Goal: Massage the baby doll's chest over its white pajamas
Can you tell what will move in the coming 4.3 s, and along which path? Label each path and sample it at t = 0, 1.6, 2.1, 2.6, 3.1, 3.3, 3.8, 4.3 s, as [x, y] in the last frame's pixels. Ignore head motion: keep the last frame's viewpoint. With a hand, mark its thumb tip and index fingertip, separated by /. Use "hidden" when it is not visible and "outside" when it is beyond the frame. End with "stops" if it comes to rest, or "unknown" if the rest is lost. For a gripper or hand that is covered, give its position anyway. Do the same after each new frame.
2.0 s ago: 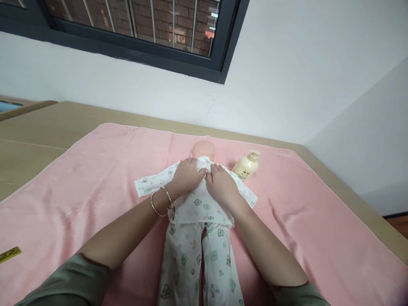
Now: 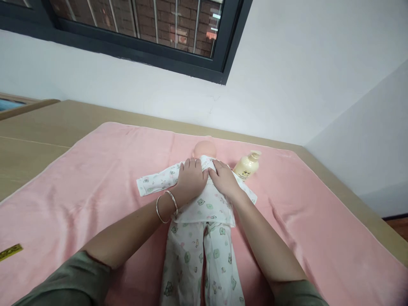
right hand: [209, 166]/[210, 160] [207, 171]/[209, 162] [209, 167]/[210, 158] [210, 163]/[210, 153] [203, 166]/[201, 154] [201, 169]/[198, 159] [208, 167]/[205, 155] [237, 155]/[231, 140]

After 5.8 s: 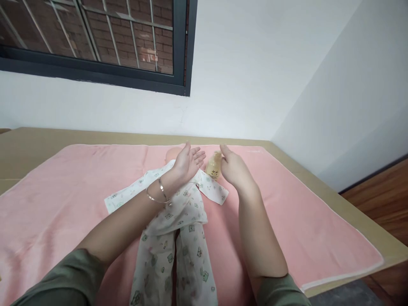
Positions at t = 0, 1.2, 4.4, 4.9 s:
left hand: [191, 143]/[201, 147] [148, 144]/[172, 145] unknown
right hand: [221, 155]/[218, 143] [206, 152]/[209, 150] unknown

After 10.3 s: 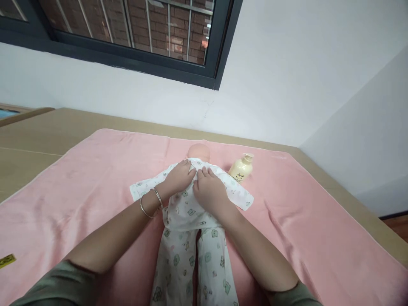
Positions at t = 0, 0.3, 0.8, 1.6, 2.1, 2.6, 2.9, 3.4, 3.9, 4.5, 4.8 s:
left hand: [194, 169]/[195, 169] [196, 175]/[196, 171] [195, 171]/[195, 163] [194, 165]/[192, 166] [196, 169]/[193, 170] [197, 173]/[193, 166] [195, 165]/[192, 168] [196, 172]/[195, 171] [196, 171]/[193, 168] [195, 168]/[191, 163] [199, 176]/[194, 167]
right hand: [196, 179]/[198, 168] [201, 169]/[206, 161] [201, 170]/[202, 166] [203, 173]/[204, 178] [200, 170]/[207, 167] [202, 166]/[205, 166] [199, 173]/[203, 166] [201, 173]/[205, 169] [202, 168]/[206, 164] [199, 174]/[201, 171] [203, 165]/[206, 166]

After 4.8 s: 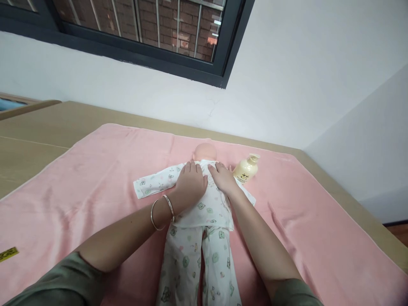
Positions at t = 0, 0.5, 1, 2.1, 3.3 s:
left hand: [205, 175]/[199, 165] [201, 167]/[196, 167] [203, 169]/[199, 168] [203, 172]/[200, 164] [199, 168]/[199, 167]

